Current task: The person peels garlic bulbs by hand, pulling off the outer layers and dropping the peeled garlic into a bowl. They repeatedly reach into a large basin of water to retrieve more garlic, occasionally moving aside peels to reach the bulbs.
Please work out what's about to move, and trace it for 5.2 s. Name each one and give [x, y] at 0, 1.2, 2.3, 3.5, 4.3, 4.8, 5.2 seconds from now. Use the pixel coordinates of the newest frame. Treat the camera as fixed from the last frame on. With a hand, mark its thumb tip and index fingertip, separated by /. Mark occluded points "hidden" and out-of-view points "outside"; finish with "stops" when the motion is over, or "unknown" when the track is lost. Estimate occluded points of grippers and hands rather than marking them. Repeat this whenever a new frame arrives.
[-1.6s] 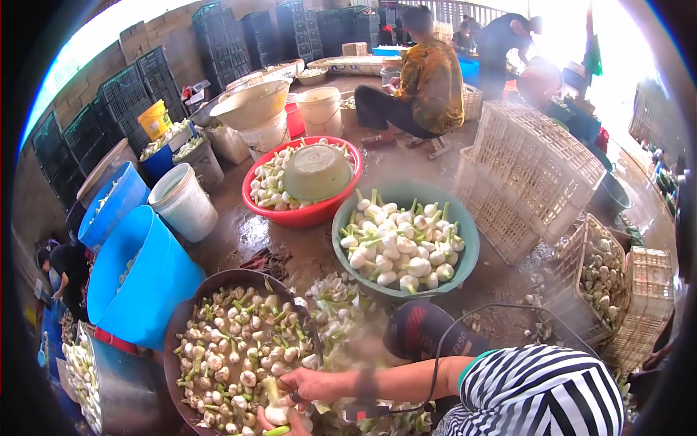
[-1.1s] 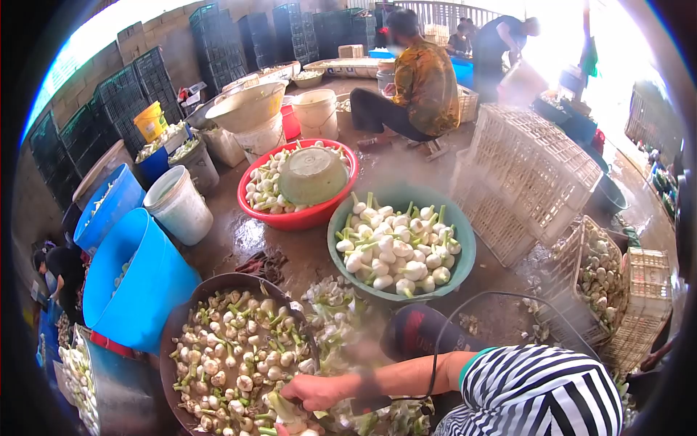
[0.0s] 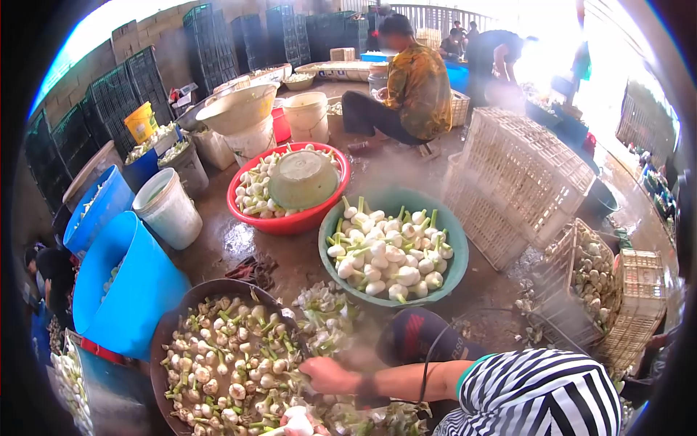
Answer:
garlic bulb with green stem: [297, 423] [294, 421] [275, 406] outside outside outside hidden
garlic bulb with green stem: hidden hidden hidden hidden [407, 337] [266, 393] outside
left hand: [300, 434]/[295, 421] [286, 430]/[292, 415] [283, 431]/[278, 415] [272, 432]/[284, 419] [278, 434]/[289, 419] outside outside
right hand: [314, 391]/[313, 387] [312, 429]/[312, 424] [297, 428]/[293, 426] [441, 333]/[437, 334] [408, 328]/[401, 329] [273, 400]/[248, 390] outside

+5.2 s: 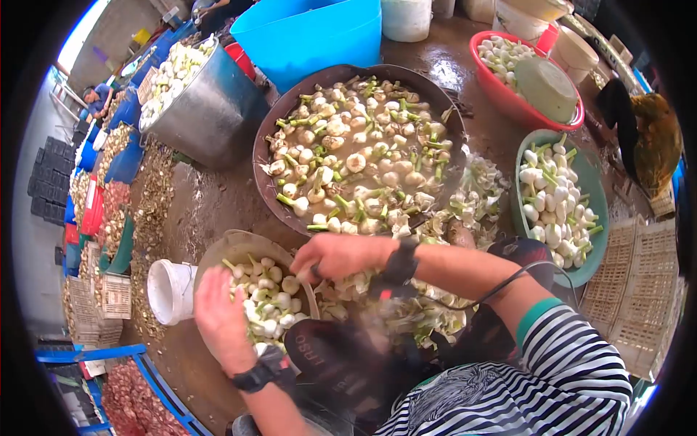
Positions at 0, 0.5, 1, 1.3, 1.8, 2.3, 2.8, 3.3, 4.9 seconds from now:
garlic bulb with green stem: hidden [356, 161] [345, 152] [331, 189] [355, 197] [356, 206] [359, 202] [340, 200] [358, 217]
left hand: [209, 287]/[214, 268] [374, 206]/[382, 203] [361, 192]/[370, 189] [328, 184]/[338, 181] [378, 201]/[346, 180] [363, 212]/[354, 184] [359, 201]/[343, 189] [341, 201]/[327, 192] [361, 224]/[362, 226]
right hand: [318, 272]/[301, 269] [367, 149]/[366, 149] [351, 156]/[343, 152] [344, 184]/[334, 172] [361, 183]/[356, 171] [378, 185]/[370, 165] [377, 207]/[369, 202] [365, 208]/[368, 206] [433, 210]/[430, 211]

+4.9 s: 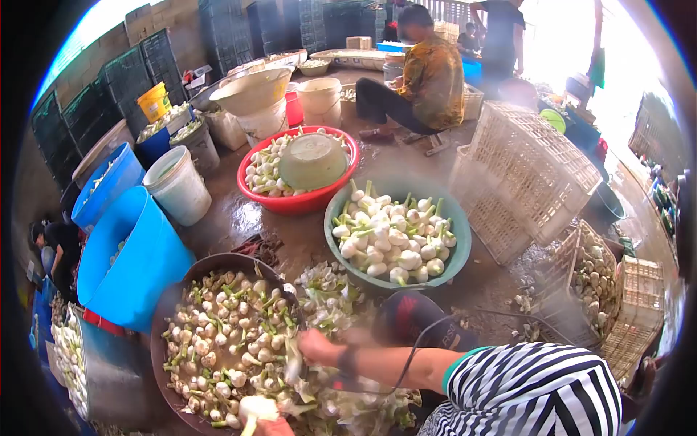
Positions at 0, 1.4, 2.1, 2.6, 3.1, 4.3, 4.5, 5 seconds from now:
garlic bulb with green stem: [258, 411] [277, 392] [270, 387] [259, 386] [268, 392] [258, 406] [253, 408] [259, 400]
left hand: [263, 414]/[266, 414] [268, 392]/[265, 385] [275, 389]/[264, 383] [268, 390]/[246, 380] [281, 391]/[247, 380] [248, 411]/[243, 396] [240, 412]/[236, 395] [247, 406]/[246, 392]
right hand: [301, 357]/[300, 359] [277, 392]/[259, 375] [269, 382]/[259, 368] [287, 374]/[267, 367] [291, 381]/[272, 378] [281, 352]/[278, 360] [319, 390]/[313, 388] [325, 395]/[317, 398]

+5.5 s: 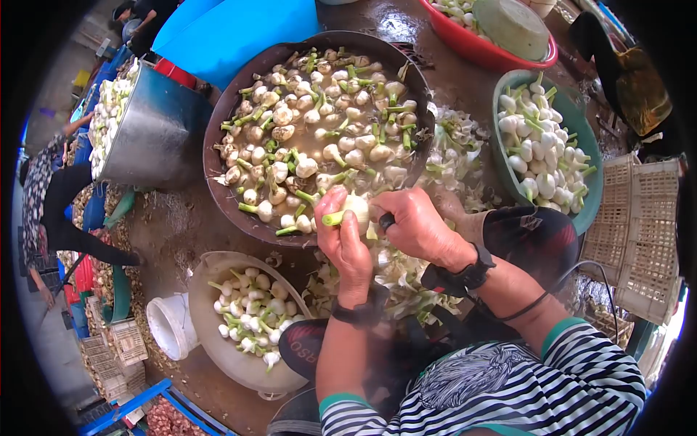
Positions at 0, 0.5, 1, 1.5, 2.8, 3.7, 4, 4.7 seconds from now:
left hand: [343, 214]/[342, 193] [338, 207]/[346, 188] [401, 235]/[391, 208] [414, 237]/[400, 214] [377, 236]/[357, 202] [316, 207]/[358, 203] [320, 206]/[354, 203] [330, 210]/[352, 205]
right hand: [389, 216]/[378, 210] [386, 227]/[366, 191] [541, 130]/[526, 106] [389, 101]/[386, 100] [371, 215]/[364, 201] [394, 220]/[384, 207] [383, 224]/[374, 206] [403, 234]/[396, 222]

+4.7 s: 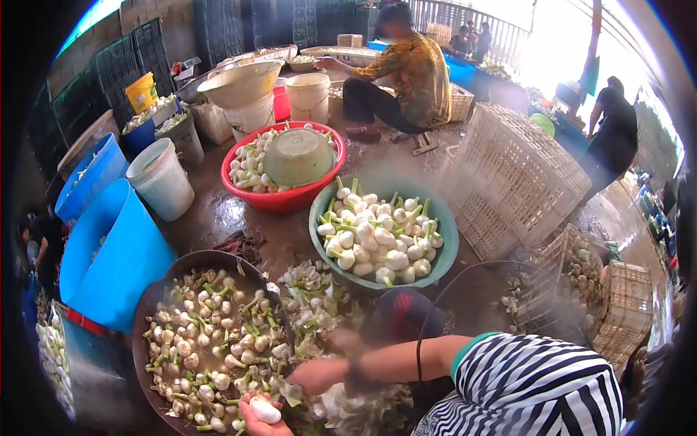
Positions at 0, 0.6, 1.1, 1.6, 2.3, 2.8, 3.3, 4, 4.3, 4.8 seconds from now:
garlic bulb with green stem: [265, 410] [265, 408] [258, 418] [267, 396] [250, 398] [247, 397] [249, 414] [254, 380] [263, 381] hidden
left hand: [241, 405]/[254, 394] [254, 398]/[248, 387] [232, 417]/[228, 392] [256, 392]/[257, 389] [236, 406]/[231, 388] [254, 400]/[227, 387] [233, 419]/[219, 394] [238, 402]/[237, 386] [263, 391]/[261, 384] [296, 416]/[288, 410]
right hand: [302, 391]/[294, 386] [280, 406]/[277, 401] [314, 400]/[309, 394] [283, 392]/[275, 388] [279, 381]/[266, 374] [278, 389]/[262, 388] [312, 385]/[308, 384] [271, 370]/[248, 362] [264, 369]/[254, 367] [297, 305]/[277, 300]

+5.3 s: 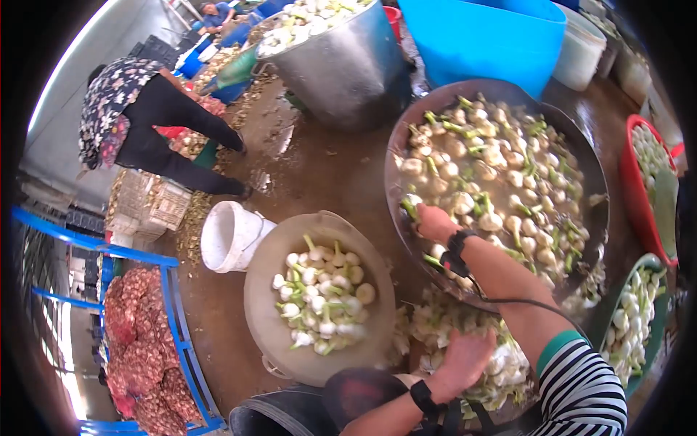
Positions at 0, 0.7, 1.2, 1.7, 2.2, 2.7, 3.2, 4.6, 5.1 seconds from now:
garlic bulb with green stem: [412, 204] [480, 309] [495, 322] [510, 318] [481, 358] [479, 326] [483, 351] [482, 329] [495, 332]
garlic bulb with green stem: hidden hidden hidden hidden hidden hidden hidden [470, 248] [471, 208]
left hand: [477, 353]/[491, 326] [502, 320]/[477, 286] [507, 340]/[495, 289] [480, 303]/[494, 303] [478, 323]/[499, 333] [494, 314]/[491, 303] [461, 319]/[506, 306] [475, 302]/[487, 296] [499, 311]/[500, 294]
right hand: [421, 224]/[421, 216] [506, 288]/[491, 276] [529, 330]/[518, 313] [544, 327]/[534, 313] [550, 306]/[541, 302] [509, 352]/[502, 338] [540, 345]/[526, 354] [507, 353]/[501, 349] [481, 216]/[472, 203]

